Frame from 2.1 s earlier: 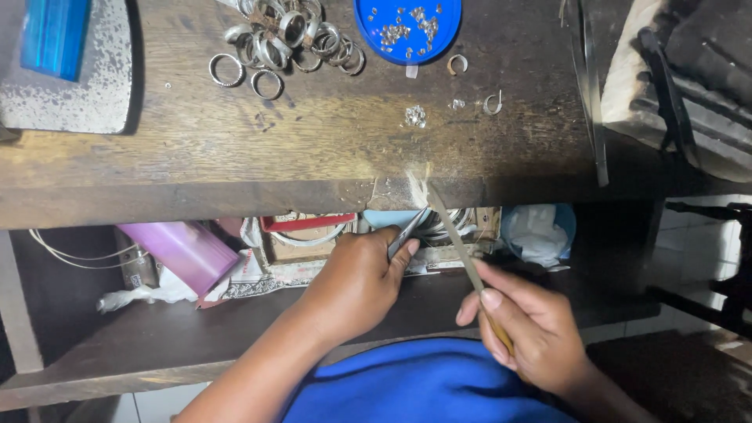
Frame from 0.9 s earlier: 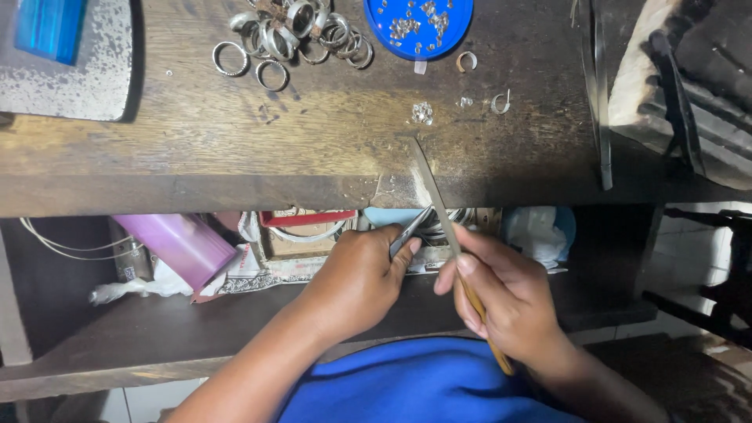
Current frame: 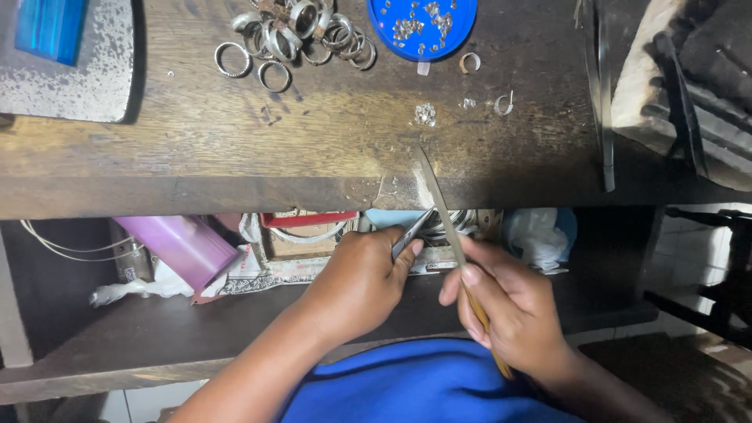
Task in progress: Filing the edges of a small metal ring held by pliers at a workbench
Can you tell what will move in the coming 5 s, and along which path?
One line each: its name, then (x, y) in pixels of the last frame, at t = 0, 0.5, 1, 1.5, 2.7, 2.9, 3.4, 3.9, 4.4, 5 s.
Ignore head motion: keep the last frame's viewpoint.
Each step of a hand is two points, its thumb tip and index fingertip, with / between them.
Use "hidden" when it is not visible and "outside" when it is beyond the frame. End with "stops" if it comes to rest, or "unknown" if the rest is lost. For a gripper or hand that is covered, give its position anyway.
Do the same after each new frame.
metal file with yellow handle: (459, 255) (457, 245) (486, 205) (488, 208) (485, 264) (480, 269) (474, 261) (516, 249) (474, 224) (474, 214)
steel needle-nose pliers: (407, 237) (407, 236) (429, 276) (429, 282) (402, 237) (405, 235) (406, 234) (410, 241) (424, 282) (423, 278)
tiny metal ring: (434, 208) (436, 205) (470, 259) (471, 267) (430, 208) (433, 207) (434, 207) (442, 214) (468, 269) (465, 264)
left hand: (419, 243)/(408, 261) (420, 244)/(403, 265) (447, 290)/(431, 290) (449, 295)/(438, 284) (419, 240)/(409, 251) (420, 239)/(401, 256) (419, 238)/(398, 258) (424, 248)/(407, 262) (451, 293)/(448, 279) (448, 289)/(434, 284)
right hand: (473, 274)/(461, 233) (472, 265)/(458, 225) (479, 264)/(474, 234) (475, 264)/(480, 221) (501, 283)/(483, 244) (499, 288)/(480, 250) (490, 282)/(475, 244) (524, 277)/(507, 246) (474, 275)/(492, 217) (469, 275)/(497, 211)

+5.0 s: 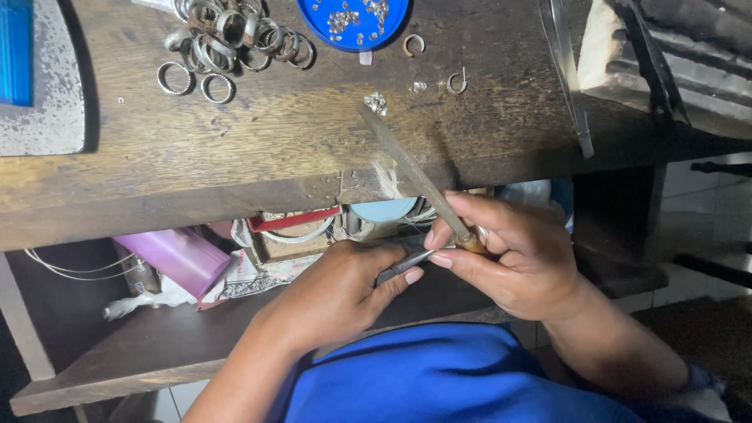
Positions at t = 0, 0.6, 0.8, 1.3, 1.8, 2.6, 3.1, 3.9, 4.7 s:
metal file with yellow handle: (436, 200) (473, 257) (453, 242) (448, 237) (457, 249) (450, 218) (438, 231) (436, 197) (438, 192)
steel needle-nose pliers: (395, 269) (374, 231) (377, 228) (378, 229) (378, 229) (376, 228) (376, 229) (394, 260) (396, 264)
tiny metal ring: (434, 251) (399, 202) (403, 198) (404, 199) (404, 199) (403, 197) (402, 199) (435, 243) (434, 248)
left hand: (418, 278)/(410, 274) (391, 231)/(372, 255) (392, 230)/(367, 258) (392, 231)/(368, 258) (394, 231)/(372, 257) (393, 231)/(368, 257) (393, 230)/(368, 258) (395, 270)/(387, 263) (416, 274)/(394, 273)
right hand: (440, 262)/(454, 195) (487, 266)/(463, 228) (469, 257)/(445, 220) (465, 250)/(441, 216) (471, 260)/(451, 224) (470, 241)/(447, 204) (456, 248)/(433, 210) (441, 256)/(445, 187) (440, 256)/(455, 187)

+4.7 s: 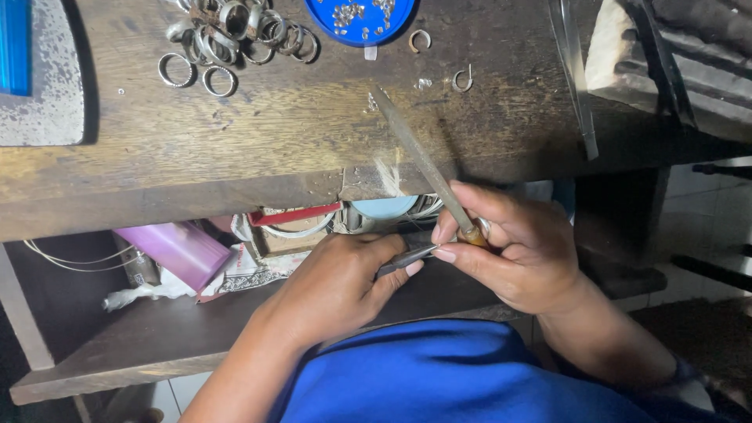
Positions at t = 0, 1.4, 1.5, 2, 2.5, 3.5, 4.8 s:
metal file with yellow handle: (443, 190) (461, 209) (464, 234) (442, 240) (453, 245) (445, 172) (449, 177)
steel needle-nose pliers: (398, 261) (376, 226) (378, 225) (380, 225) (381, 225) (387, 250) (377, 229)
tiny metal ring: (437, 247) (401, 197) (403, 197) (404, 195) (406, 195) (421, 224) (404, 200)
left hand: (418, 272)/(396, 270) (392, 230)/(372, 250) (391, 228)/(370, 253) (395, 229)/(379, 249) (394, 229)/(382, 245) (405, 254)/(380, 273) (391, 235)/(377, 249)
right hand: (442, 255)/(460, 186) (468, 244)/(463, 188) (477, 254)/(461, 209) (458, 256)/(438, 220) (469, 260)/(448, 225) (452, 233)/(448, 176) (453, 233)/(453, 171)

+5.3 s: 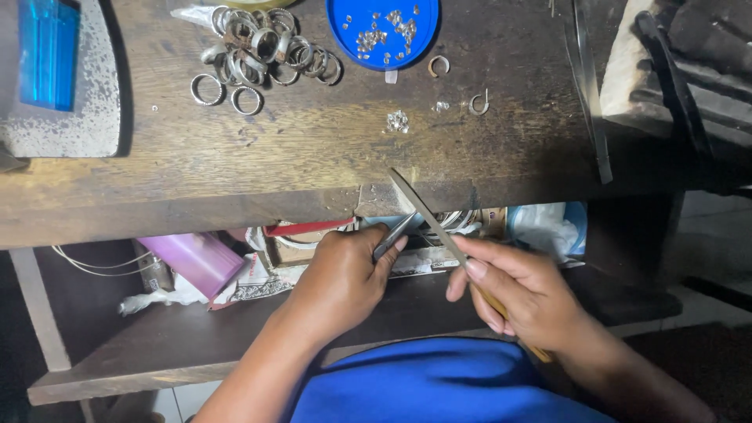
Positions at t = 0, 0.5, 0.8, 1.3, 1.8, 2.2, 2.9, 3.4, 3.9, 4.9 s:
metal file with yellow handle: (462, 257) (452, 246) (462, 263) (453, 257) (443, 241) (452, 206) (446, 211) (454, 195) (464, 267) (447, 244)
steel needle-nose pliers: (390, 240) (391, 237) (391, 238) (390, 239) (388, 239) (398, 269) (400, 278) (392, 252) (388, 240) (385, 240)
tiny metal ring: (417, 211) (417, 209) (417, 210) (416, 210) (415, 211) (437, 249) (439, 262) (424, 227) (414, 212) (413, 211)
left hand: (401, 244)/(383, 262) (401, 244)/(384, 264) (401, 244)/(386, 262) (401, 245)/(386, 262) (400, 246)/(383, 263) (418, 276)/(393, 286) (422, 288)/(408, 284) (406, 259)/(387, 274) (402, 244)/(377, 268) (401, 244)/(379, 268)
right hand: (478, 272)/(456, 236) (468, 266)/(447, 232) (478, 281)/(458, 246) (470, 272)/(452, 237) (460, 256)/(439, 226) (449, 261)/(447, 213) (439, 270)/(442, 216) (454, 257)/(455, 198) (480, 281)/(458, 243) (464, 262)/(443, 227)

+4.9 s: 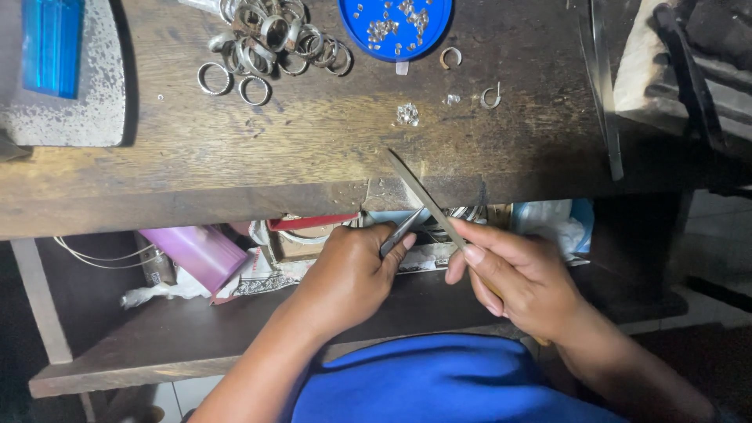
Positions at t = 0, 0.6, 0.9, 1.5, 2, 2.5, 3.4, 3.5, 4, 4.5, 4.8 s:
metal file with yellow handle: (459, 241) (475, 215) (456, 204) (455, 204) (478, 216) (461, 247) (479, 213) (461, 210) (456, 214) (453, 208) (451, 207)
steel needle-nose pliers: (396, 236) (399, 246) (407, 272) (410, 276) (394, 238) (396, 235) (404, 265) (409, 272) stops
tiny metal ring: (424, 208) (429, 221) (449, 251) (451, 258) (422, 210) (424, 208) (444, 242) (452, 253) (453, 264) (452, 262) (451, 258)
left hand: (412, 241)/(389, 265) (415, 252)/(387, 274) (432, 279)/(406, 288) (436, 287)/(424, 280) (410, 242)/(386, 268) (411, 239)/(382, 268) (428, 270)/(405, 282) (431, 280)/(426, 278) (436, 288)/(436, 274) (434, 287)/(418, 281) (432, 283)/(418, 279)
right hand: (475, 260)/(455, 224) (489, 246)/(473, 202) (460, 266)/(469, 200) (455, 269)/(470, 202) (487, 259)/(481, 205) (476, 263)/(454, 228) (481, 273)/(479, 229) (467, 268)/(471, 206) (459, 270)/(470, 214) (457, 269)/(471, 209) (455, 266)/(468, 206)

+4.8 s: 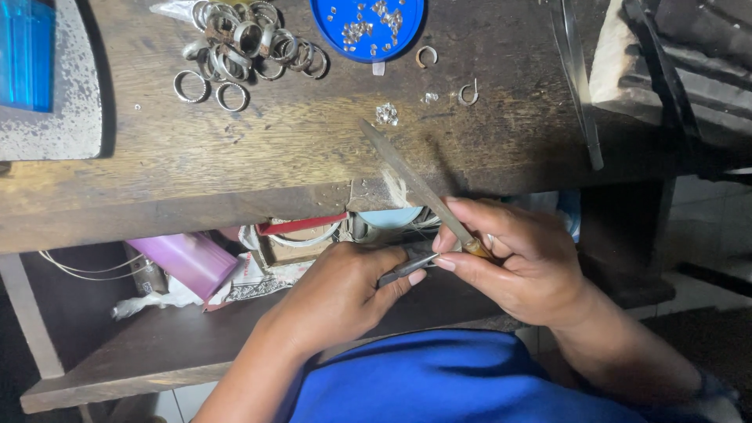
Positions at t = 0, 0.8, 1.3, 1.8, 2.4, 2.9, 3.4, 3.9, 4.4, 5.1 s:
metal file with yellow handle: (436, 203) (465, 256) (451, 239) (449, 231) (430, 213) (433, 208) (434, 206) (435, 199) (478, 265) (446, 244)
steel needle-nose pliers: (398, 271) (384, 236) (385, 235) (383, 235) (397, 272) (397, 274) (397, 273) (397, 264) (384, 236) (386, 238)
tiny metal ring: (438, 254) (410, 207) (411, 206) (409, 206) (436, 255) (439, 257) (438, 255) (436, 244) (410, 205) (411, 204)
left hand: (421, 280)/(408, 277) (398, 238)/(371, 266) (398, 239)/(373, 266) (400, 242)/(371, 269) (426, 279)/(433, 257) (425, 283)/(419, 274) (422, 280)/(416, 274) (417, 270)/(405, 275) (402, 239)/(377, 268) (405, 240)/(386, 267)
right hand: (443, 262)/(452, 201) (482, 269)/(456, 235) (470, 256)/(448, 223) (468, 244)/(443, 211) (443, 262)/(447, 210) (441, 271)/(449, 205) (444, 263)/(452, 202) (443, 257)/(449, 195) (492, 282)/(469, 241) (458, 260)/(438, 221)

